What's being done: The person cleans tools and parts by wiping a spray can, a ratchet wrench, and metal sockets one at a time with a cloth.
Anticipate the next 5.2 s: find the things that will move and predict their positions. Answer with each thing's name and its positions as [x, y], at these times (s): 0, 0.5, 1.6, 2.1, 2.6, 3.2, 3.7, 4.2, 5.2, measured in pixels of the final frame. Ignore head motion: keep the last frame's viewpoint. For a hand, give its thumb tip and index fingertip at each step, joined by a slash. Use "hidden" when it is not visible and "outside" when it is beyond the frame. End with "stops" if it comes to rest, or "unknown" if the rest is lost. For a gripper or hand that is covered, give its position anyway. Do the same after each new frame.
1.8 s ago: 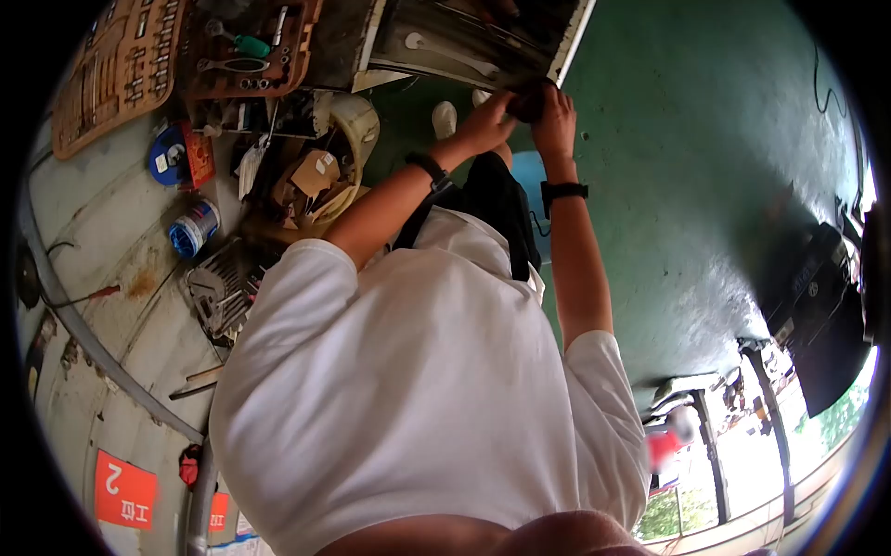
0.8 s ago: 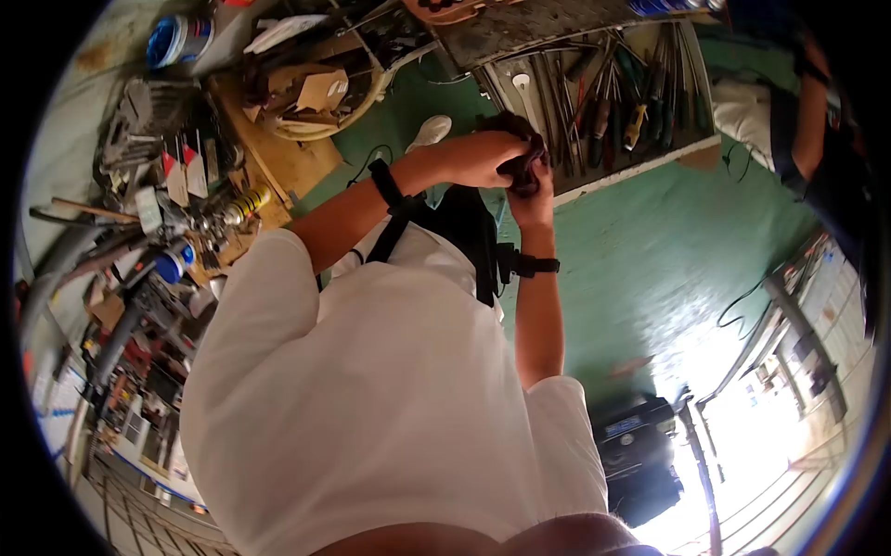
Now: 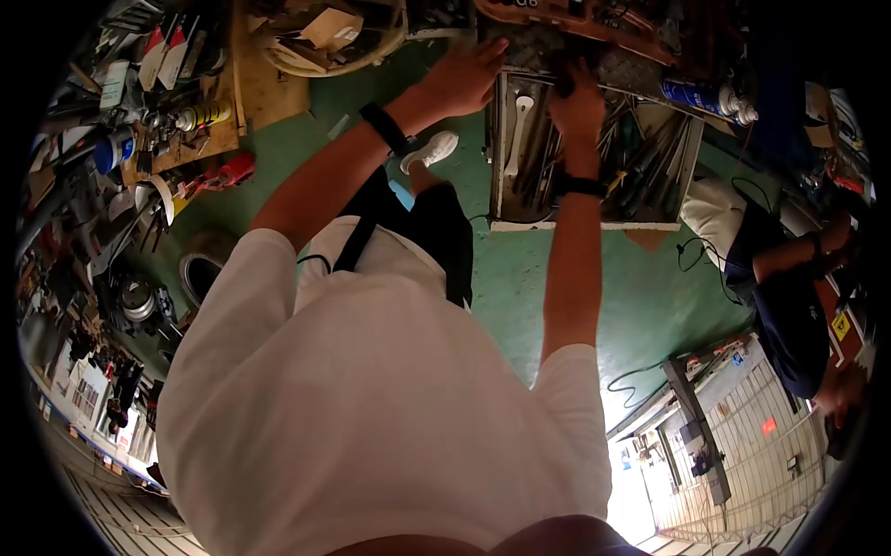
dark maroon cloth: [571, 67] [522, 125] [338, 33] [394, 15] [403, 29] [392, 13] outside [372, 2] outside
left hand: [483, 85]/[500, 57] [510, 160]/[535, 90] [316, 45]/[346, 24] [389, 29]/[403, 3] [389, 32]/[395, 11] outside/[394, 9] outside outside outside/[375, 1]
right hand: [556, 88]/[571, 62] [537, 120]/[552, 101] [450, 46]/[494, 51] [447, 59]/[495, 44] [470, 51]/[490, 50] [503, 47]/[509, 47] [507, 40]/[514, 49] stops

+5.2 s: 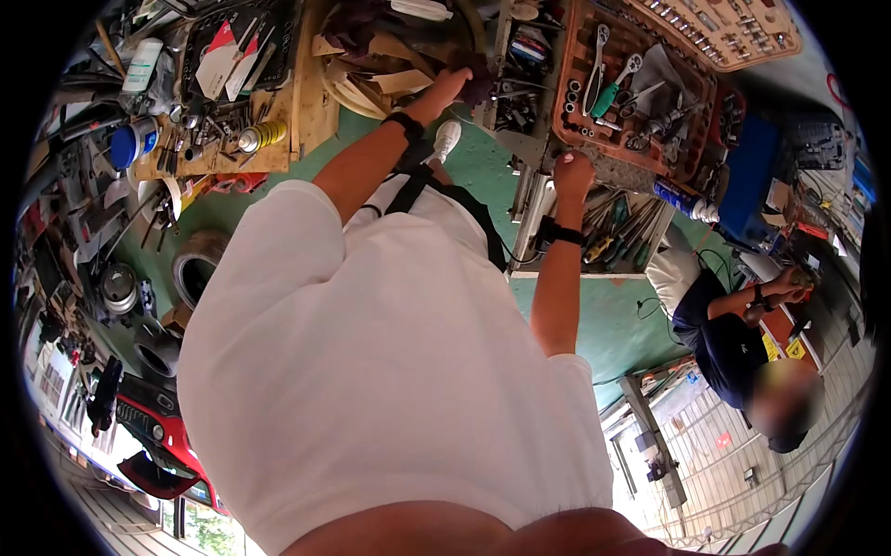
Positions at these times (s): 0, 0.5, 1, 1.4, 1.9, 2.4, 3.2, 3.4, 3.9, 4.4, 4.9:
dark maroon cloth: [473, 78] [457, 93] [437, 94] [449, 91] [490, 69] [496, 66] [482, 72] [481, 74] [465, 65] [444, 59] [455, 59]
left hand: [469, 76]/[463, 81] [450, 84]/[449, 87] [434, 95]/[433, 100] [444, 88]/[445, 91] [489, 75]/[488, 74] [493, 73]/[494, 65] [475, 77]/[477, 70] [476, 80]/[479, 72] [453, 76]/[453, 74] [434, 73]/[431, 62] [446, 73]/[448, 66]
right hand: [563, 157]/[564, 163] [476, 95]/[504, 61] [490, 82]/[500, 60] [502, 85]/[509, 73] [519, 110]/[527, 102] [499, 115]/[508, 108] [508, 114]/[516, 109] [509, 113]/[516, 110] [497, 82]/[509, 59] [500, 70]/[504, 56] [561, 56]/[568, 56]

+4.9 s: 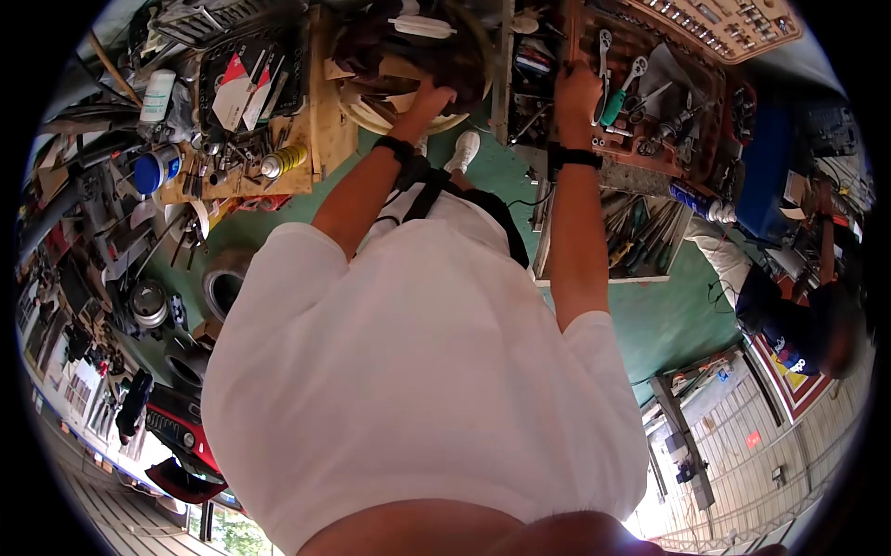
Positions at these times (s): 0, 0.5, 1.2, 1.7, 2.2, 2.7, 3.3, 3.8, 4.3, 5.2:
dark maroon cloth: [461, 79] [477, 72] [494, 79] [493, 56] [489, 6] [489, 52] [496, 77] [495, 119] [453, 193] [353, 216]
left hand: [454, 93]/[455, 86] [470, 83]/[470, 80] [496, 92]/[498, 82] [494, 39]/[481, 57] [500, 4]/[488, 15] [500, 53]/[490, 50] [506, 93]/[495, 78] [504, 131]/[492, 132] [465, 202]/[471, 187] [289, 174]/[266, 151]
right hand: [564, 67]/[572, 66] [554, 62]/[564, 43] [554, 146]/[565, 129] [547, 154]/[566, 134] [546, 158]/[567, 134] [544, 159]/[564, 134] [540, 159]/[562, 132] [536, 160]/[561, 132] [461, 211]/[473, 175] [357, 231]/[352, 197]

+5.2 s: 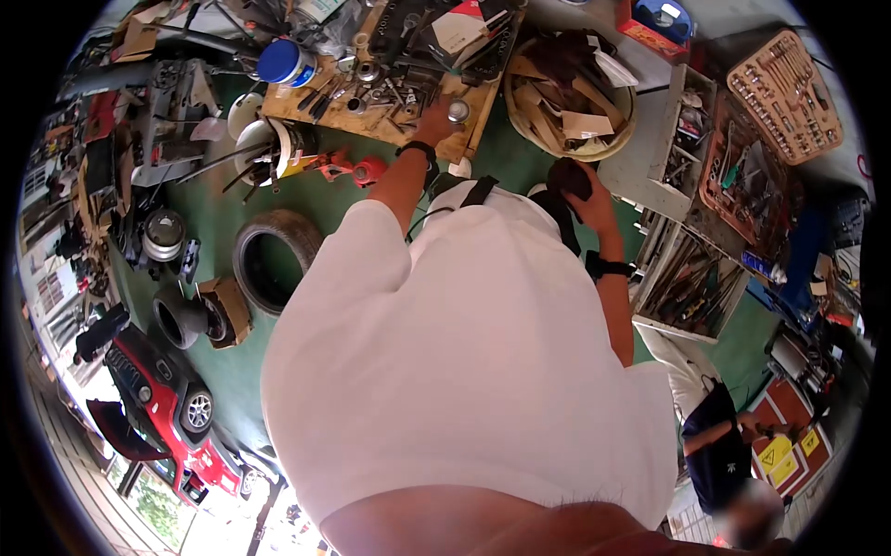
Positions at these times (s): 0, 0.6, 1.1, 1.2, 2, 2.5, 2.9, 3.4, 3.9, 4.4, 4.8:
dark maroon cloth: [568, 179] [524, 141] [475, 102] [479, 114] [570, 139] [658, 130] [681, 219] [700, 229] [715, 237] [728, 244] [709, 243]
yellow spray can: [457, 114] [451, 117] [462, 151] [476, 168] [586, 186] [608, 175] [659, 230] [739, 224] [746, 222] [770, 243] [722, 282]
left hand: [465, 130]/[451, 98] [453, 139]/[445, 103] [488, 178]/[446, 117] [505, 198]/[464, 131] [619, 231]/[565, 135] [648, 210]/[602, 135] [691, 284]/[671, 183] [758, 267]/[757, 202] [762, 268]/[761, 198] [794, 270]/[780, 186] [696, 343]/[759, 280]
right hand: [565, 194]/[576, 162] [533, 147]/[534, 123] [482, 112]/[461, 99] [470, 125]/[449, 120] [557, 131]/[532, 120] [682, 183]/[662, 116] [670, 250]/[679, 178] [689, 275]/[691, 196] [712, 253]/[731, 176] [726, 285]/[708, 207] [720, 231]/[700, 204]

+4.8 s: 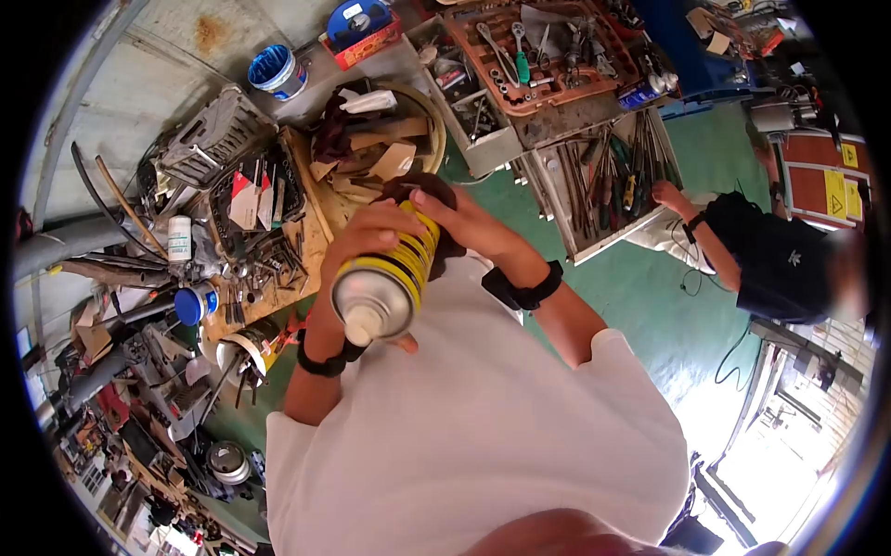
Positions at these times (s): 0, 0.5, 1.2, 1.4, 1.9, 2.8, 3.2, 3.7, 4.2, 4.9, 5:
dark maroon cloth: [432, 208] [433, 272] [524, 211] [514, 282] [539, 216] [529, 236] [538, 230] [532, 263] [513, 213] [492, 235] [497, 240]
yellow spray can: [387, 275] [365, 318] [452, 232] [496, 257] [527, 276] [426, 229] [442, 253] [454, 267] [439, 252] [407, 262] [411, 275]
left hand: [425, 346]/[396, 238] [382, 362]/[377, 278] [488, 267]/[440, 179] [517, 296]/[506, 212] [544, 298]/[559, 248] [427, 257]/[403, 161] [424, 285]/[413, 179] [461, 306]/[434, 190] [470, 286]/[432, 182] [431, 288]/[398, 192] [433, 309]/[408, 204]
right hand: [411, 196]/[394, 189] [420, 290]/[411, 239] [489, 256]/[512, 180] [535, 211]/[492, 207] [549, 225]/[532, 204] [504, 246]/[515, 201] [530, 236]/[529, 200] [550, 237]/[521, 226] [513, 254]/[507, 221] [485, 253]/[484, 227] [492, 256]/[492, 228]

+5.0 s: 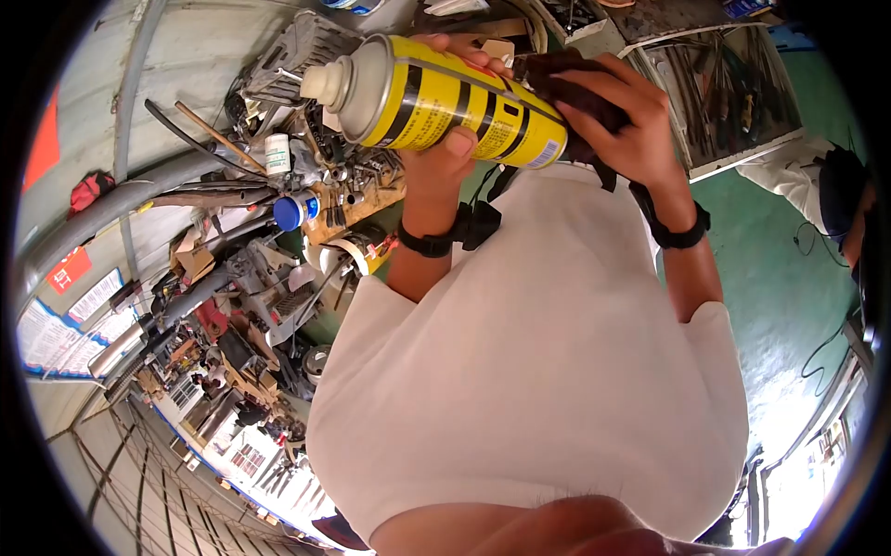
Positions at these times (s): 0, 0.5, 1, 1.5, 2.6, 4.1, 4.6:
dark maroon cloth: [574, 92] [566, 95] [490, 96] [482, 97] [403, 147] [403, 214] [389, 203]
yellow spray can: [443, 103] [422, 119] [381, 112] [432, 90] [344, 133] [357, 189] [363, 184]
left hand: [468, 139]/[438, 33] [463, 171]/[426, 50] [413, 135]/[392, 54] [471, 136]/[419, 63] [370, 152]/[350, 115] [362, 188]/[328, 162] [329, 187]/[332, 154]
right hand: [570, 113]/[563, 75] [556, 126]/[550, 89] [506, 129]/[482, 102] [479, 68]/[479, 47] [417, 175]/[387, 154] [412, 213]/[378, 193] [401, 203]/[358, 177]

